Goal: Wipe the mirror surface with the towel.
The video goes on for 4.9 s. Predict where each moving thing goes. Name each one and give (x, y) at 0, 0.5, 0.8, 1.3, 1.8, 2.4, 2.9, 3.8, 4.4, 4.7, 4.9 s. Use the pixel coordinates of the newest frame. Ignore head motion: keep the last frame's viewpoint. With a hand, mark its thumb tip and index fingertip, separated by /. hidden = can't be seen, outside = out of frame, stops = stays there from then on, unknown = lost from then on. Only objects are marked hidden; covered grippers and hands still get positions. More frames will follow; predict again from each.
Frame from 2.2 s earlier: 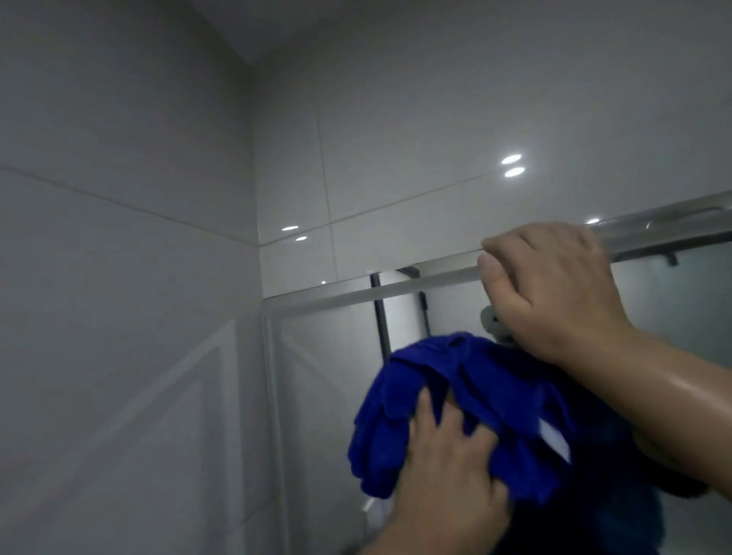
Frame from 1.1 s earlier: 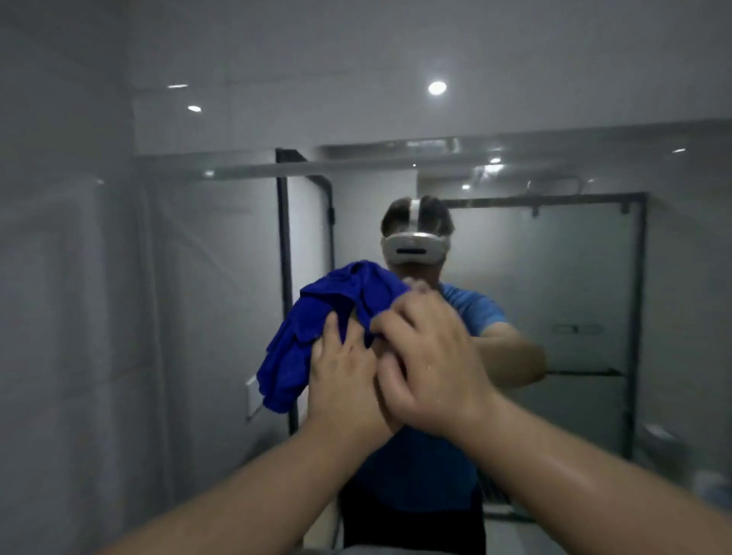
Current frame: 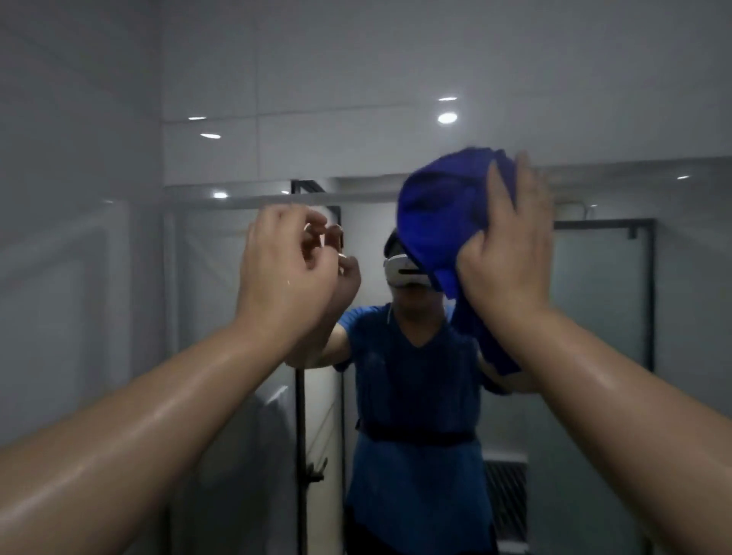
blue towel: (457, 223) (517, 386) (506, 385) (487, 383) (568, 174) (658, 182) outside (277, 182) (360, 333) (405, 501) (396, 451)
left hand: (322, 247)/(329, 230) (395, 245)/(395, 201) (411, 241)/(404, 184) (406, 238)/(404, 182) (409, 243)/(402, 183) (407, 244)/(400, 185) (339, 220)/(345, 176) (238, 182)/(240, 202) (261, 240)/(255, 208) (227, 285)/(237, 262) (229, 275)/(242, 269)
right hand: (482, 243)/(493, 175) (532, 384)/(520, 351) unknown

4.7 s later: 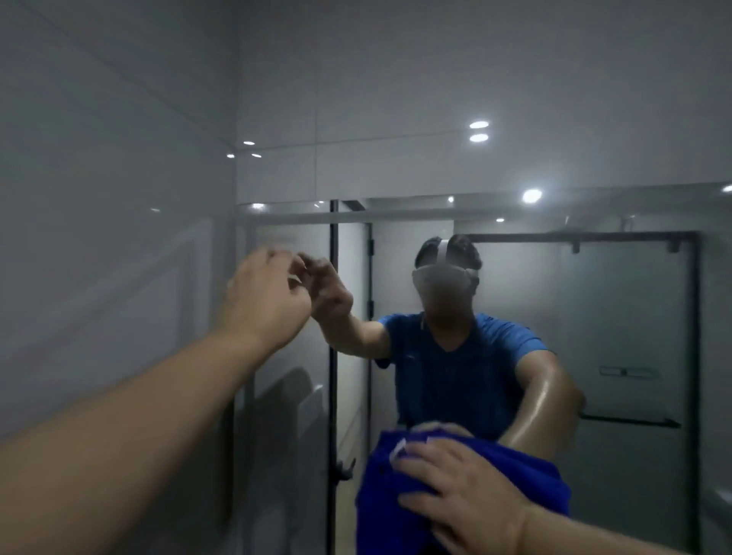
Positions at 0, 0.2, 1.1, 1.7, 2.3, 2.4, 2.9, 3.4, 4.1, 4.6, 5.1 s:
blue towel: (440, 486) (433, 440) (309, 425) (520, 348) (671, 473) (676, 540) outside (707, 329) outside outside outside
left hand: (293, 289)/(300, 269) (296, 281)/(306, 276) (258, 429)/(259, 427) (509, 357)/(510, 331) (666, 506)/(663, 476) outside outside (667, 342)/(673, 309) outside outside outside
right hand: (417, 509)/(386, 485) (418, 450)/(388, 437) (288, 473)/(273, 427) (530, 362)/(512, 325) (665, 507)/(668, 465) outside/(693, 551) outside (690, 371)/(705, 311) outside outside outside

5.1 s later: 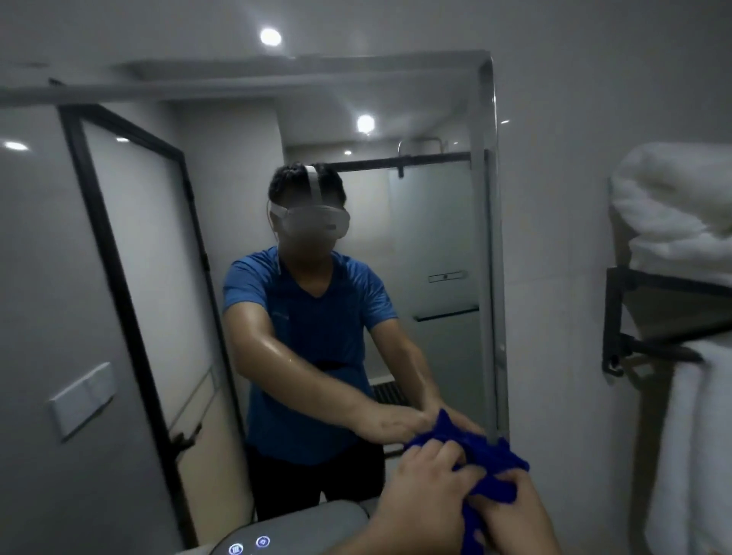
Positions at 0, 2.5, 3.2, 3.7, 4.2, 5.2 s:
blue towel: (471, 463) (480, 345) outside outside (543, 463) (491, 433)
left hand: (481, 516)/(487, 480) (502, 326)/(498, 309) outside (320, 531)/outside (360, 363)/(363, 323) (349, 317)/(363, 268)
right hand: (476, 495)/(475, 474) (473, 339)/(488, 298) outside outside/(392, 483) (560, 387)/(565, 373) (475, 415)/(504, 398)

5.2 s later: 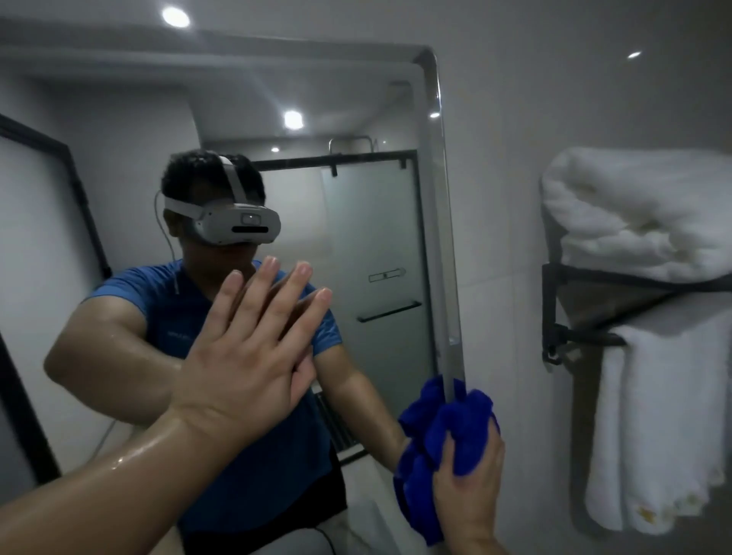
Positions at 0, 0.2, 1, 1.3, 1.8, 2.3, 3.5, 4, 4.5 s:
blue towel: (455, 441) (447, 409) (452, 471) (447, 487) (382, 238) (424, 486) (459, 525) outside outside
left hand: (301, 341)/(313, 283) (300, 343)/(312, 282) (299, 341)/(314, 284) (299, 343)/(313, 283) (299, 343)/(308, 286) (300, 342)/(313, 284) (298, 342)/(311, 284) (365, 444)/(345, 414) outside
right hand: (439, 424)/(464, 403) (449, 383)/(464, 372) (436, 457)/(470, 433) (459, 463)/(475, 447) (350, 257)/(393, 204) (406, 496)/(430, 458) (467, 487)/(475, 479) unknown

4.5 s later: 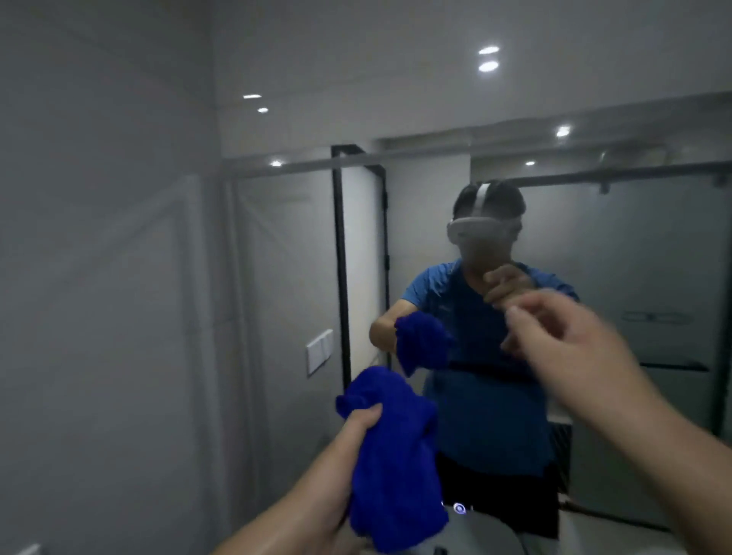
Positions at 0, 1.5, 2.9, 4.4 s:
blue towel: (395, 452) hidden (264, 177) (301, 420)

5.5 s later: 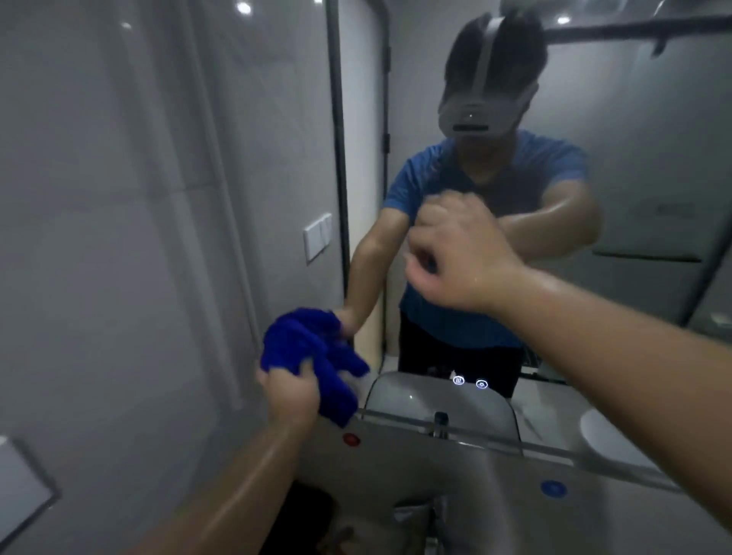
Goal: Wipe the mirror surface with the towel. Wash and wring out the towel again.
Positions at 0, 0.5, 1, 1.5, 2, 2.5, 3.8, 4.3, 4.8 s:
blue towel: (309, 355) (359, 520) outside outside outside outside outside outside outside
chrome faucet lever: (414, 507) (414, 507) (414, 507) (414, 507) (420, 494) (422, 488) stops

